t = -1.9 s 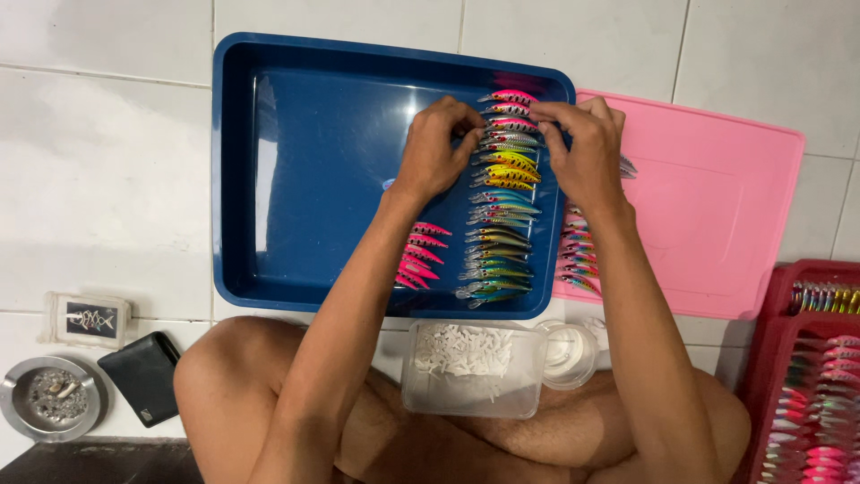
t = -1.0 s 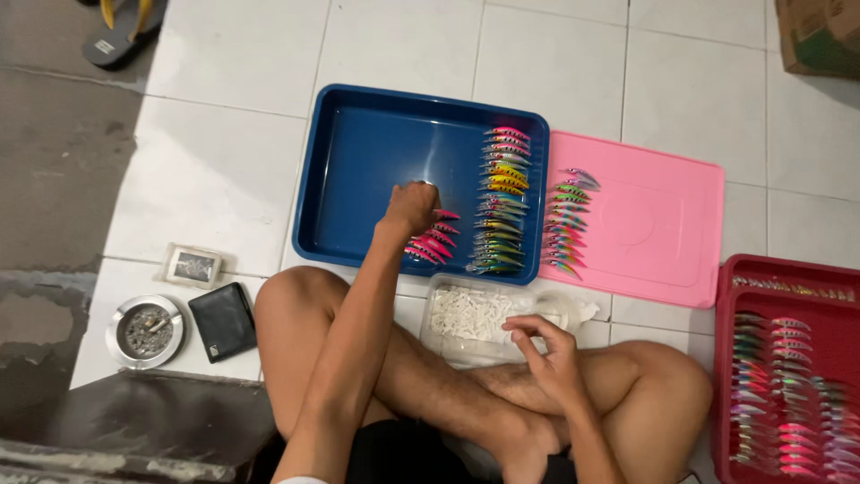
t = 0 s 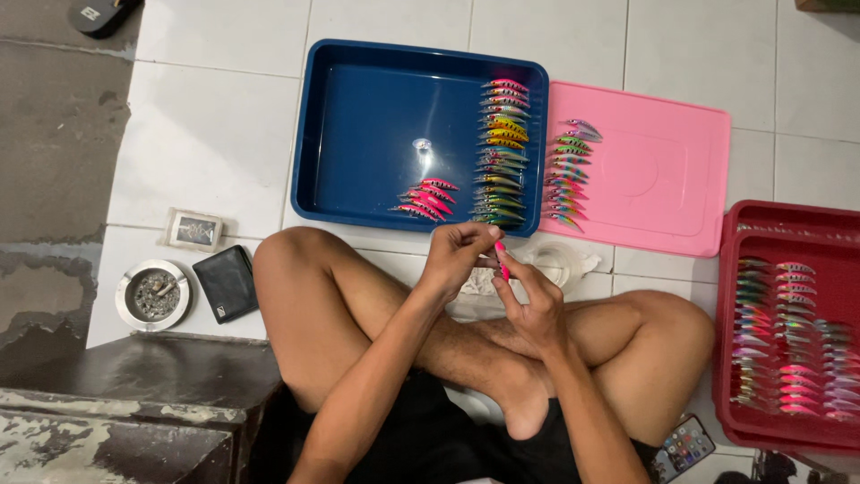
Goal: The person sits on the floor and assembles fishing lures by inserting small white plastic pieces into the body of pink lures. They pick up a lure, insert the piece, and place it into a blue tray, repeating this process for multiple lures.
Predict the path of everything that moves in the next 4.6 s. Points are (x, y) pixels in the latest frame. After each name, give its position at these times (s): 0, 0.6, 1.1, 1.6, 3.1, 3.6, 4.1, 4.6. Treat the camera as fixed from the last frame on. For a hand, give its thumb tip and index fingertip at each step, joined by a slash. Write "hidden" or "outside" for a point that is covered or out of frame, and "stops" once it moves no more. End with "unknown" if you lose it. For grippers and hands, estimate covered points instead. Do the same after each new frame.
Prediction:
pink striped fishing lure: (503, 261) (472, 239) (492, 268) (485, 261) (507, 88) stops
left hand: (500, 231)/(500, 232) (469, 206)/(472, 208) (493, 233)/(498, 234) (490, 233)/(494, 237) (488, 93)/(492, 89) (480, 100)/(490, 96) (469, 88)/(470, 85) (428, 182)/(427, 181)
right hand: (494, 277)/(500, 251) (489, 279)/(486, 268) (488, 295)/(489, 237) (488, 314)/(474, 262) (523, 94)/(520, 80) (524, 95)/(518, 84) (526, 96)/(526, 78) (500, 273)/(492, 260)

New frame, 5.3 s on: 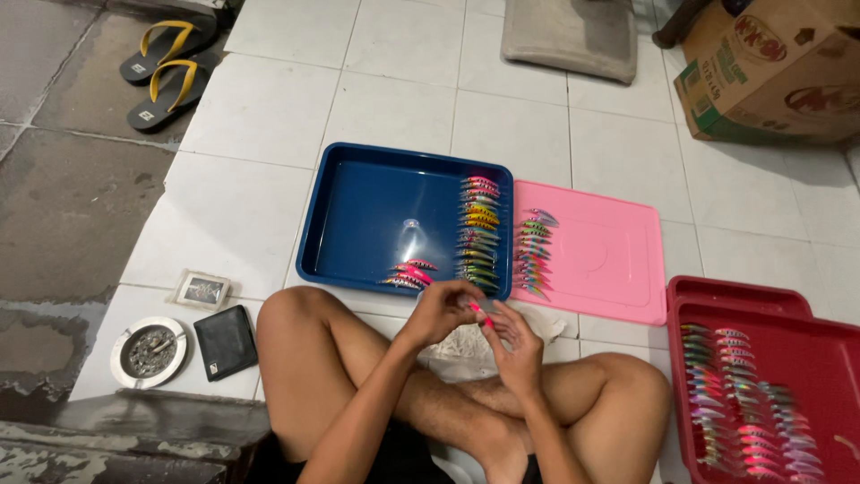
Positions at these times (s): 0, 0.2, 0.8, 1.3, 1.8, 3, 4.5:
pink striped fishing lure: (481, 315) (486, 310) (468, 306) (451, 291) (457, 300) (458, 300) (469, 306)
left hand: (484, 321)/(484, 299) (479, 296)/(479, 294) (461, 283)/(467, 287) (443, 269)/(450, 274) (452, 276)/(458, 281) (455, 284)/(462, 290) (468, 284)/(474, 290)
right hand: (485, 327)/(498, 300) (485, 323)/(503, 300) (455, 334)/(465, 293) (463, 337)/(463, 340) (465, 337)/(466, 326) (456, 362)/(452, 314) (487, 326)/(474, 279)

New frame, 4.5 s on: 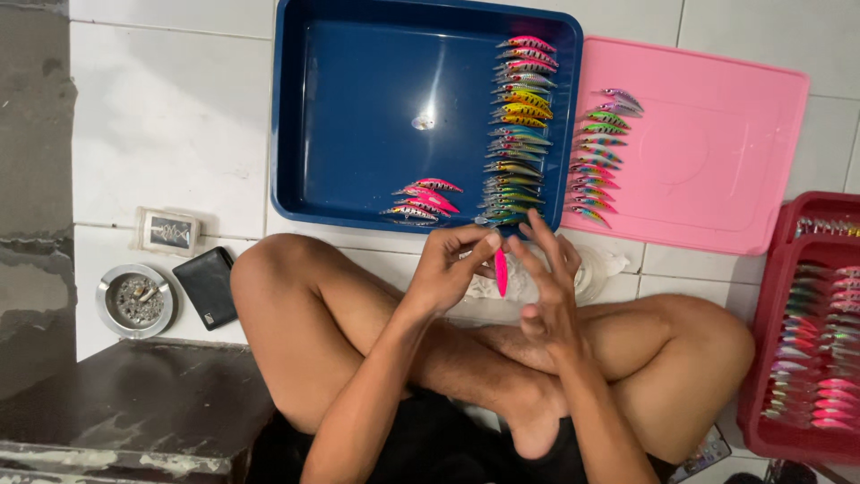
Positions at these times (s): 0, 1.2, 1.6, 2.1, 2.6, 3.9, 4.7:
pink striped fishing lure: (500, 270) (537, 31) (532, 36) (530, 40) stops
pink striped fishing lure: (435, 184) (435, 184) (435, 184) (435, 184) (435, 184) (508, 270) (518, 281)
left hand: (499, 236)/(508, 243) (509, 32)/(509, 35) (508, 32)/(508, 39) (509, 40)/(509, 46) (471, 63)/(461, 64) (505, 254)/(502, 235) (524, 248)/(527, 249)
right hand: (524, 320)/(509, 235) (559, 31)/(560, 13) (551, 36)/(554, 21) (547, 42)/(552, 24) (563, 104)/(558, 101) (504, 295)/(527, 258) (517, 323)/(531, 313)

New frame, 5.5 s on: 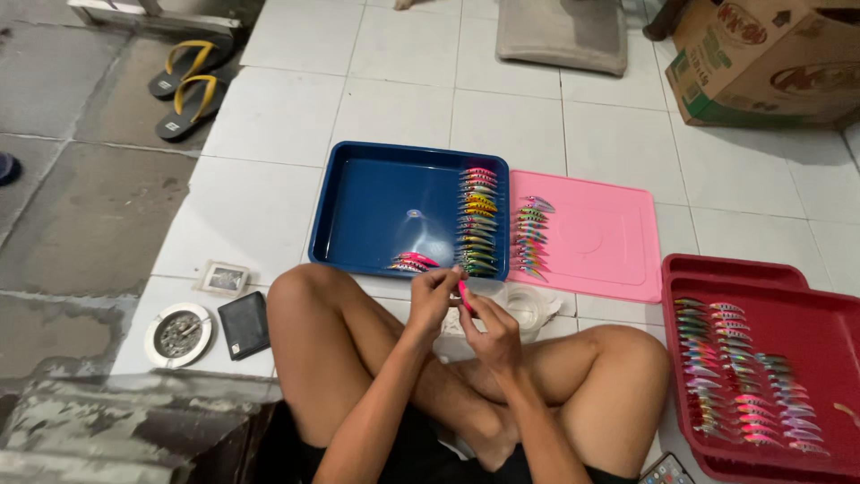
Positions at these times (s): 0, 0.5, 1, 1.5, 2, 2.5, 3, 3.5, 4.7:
pink striped fishing lure: (465, 296) (446, 272) (459, 294) (455, 282) (458, 293) (457, 295) (480, 208) (481, 176) (480, 180)
left hand: (460, 266)/(467, 274) (438, 245)/(445, 249) (458, 260)/(462, 266) (458, 262)/(461, 270) (463, 266)/(466, 272) (461, 270)/(464, 277) (467, 191)/(467, 192) (470, 176)/(470, 176) (424, 192)/(416, 189)
right hand: (461, 304)/(462, 293) (459, 309)/(465, 318) (452, 300)/(451, 263) (457, 322)/(445, 291) (468, 325)/(452, 297) (465, 309)/(452, 283) (487, 214)/(494, 204) (495, 181)/(494, 173) (427, 258)/(420, 242)

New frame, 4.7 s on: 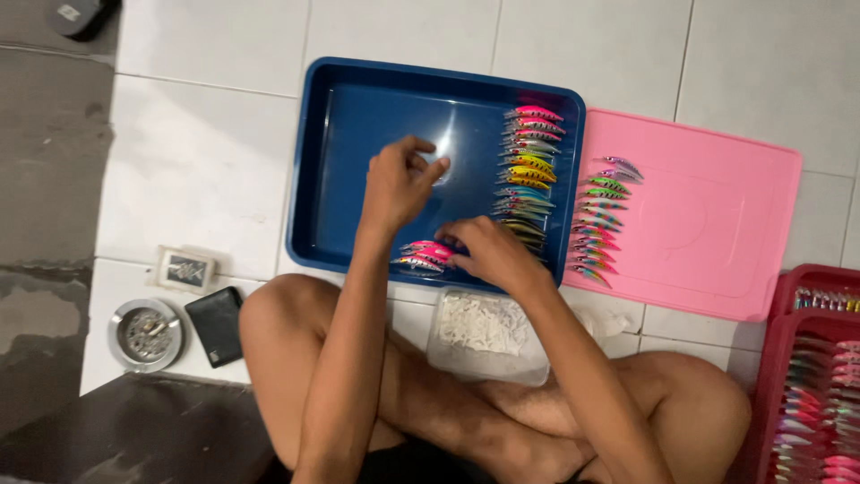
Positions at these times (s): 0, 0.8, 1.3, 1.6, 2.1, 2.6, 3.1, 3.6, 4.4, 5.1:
pink striped fishing lure: (434, 250) (509, 328) (500, 331) (483, 301) (489, 314) (487, 329) (491, 337) (530, 217) (542, 112) (539, 115)
left hand: (446, 164)/(434, 154) (508, 294)/(507, 291) (497, 278)/(498, 289) (482, 261)/(484, 271) (493, 275)/(494, 284) (495, 284)/(496, 295) (501, 288)/(502, 300) (505, 190)/(509, 194) (519, 110)/(522, 110) (509, 117)/(518, 115)
right hand: (447, 260)/(438, 235) (503, 340)/(521, 310) (493, 365)/(498, 340) (494, 364)/(497, 365) (505, 350)/(502, 353) (492, 398)/(478, 335) (502, 374)/(486, 312) (543, 239)/(559, 227) (564, 117)/(563, 104) (563, 121)/(561, 108)

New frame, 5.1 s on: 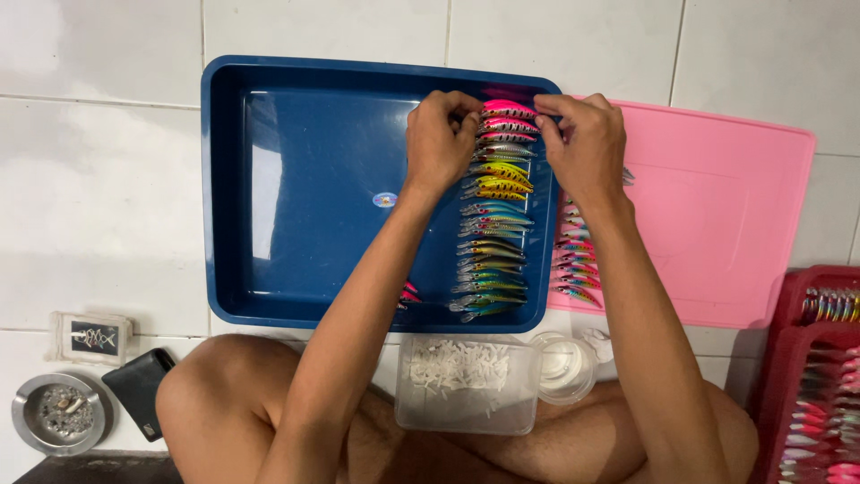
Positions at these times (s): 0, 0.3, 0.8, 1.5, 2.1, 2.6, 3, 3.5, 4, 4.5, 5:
pink striped fishing lure: (408, 286) (408, 286) (408, 286) (441, 332) (481, 395) (469, 400) (466, 400) (463, 396) (463, 395) (467, 418) (456, 376)
left hand: (471, 115)/(482, 111) (460, 109)/(467, 105) (361, 255)/(370, 243) (418, 340)/(426, 332) (473, 378)/(481, 355) (464, 387)/(473, 367) (463, 387)/(473, 373) (458, 382)/(470, 368) (460, 382)/(470, 368) (466, 385)/(478, 372) (445, 359)/(451, 338)
right hand: (538, 117)/(534, 101) (556, 123)/(555, 97) (502, 357)/(486, 343) (493, 418)/(503, 389) (475, 455)/(472, 447) (471, 434)/(476, 431) (484, 417)/(478, 411) (488, 411)/(474, 396) (486, 420)/(478, 405) outside/(457, 419) outside/(440, 463)

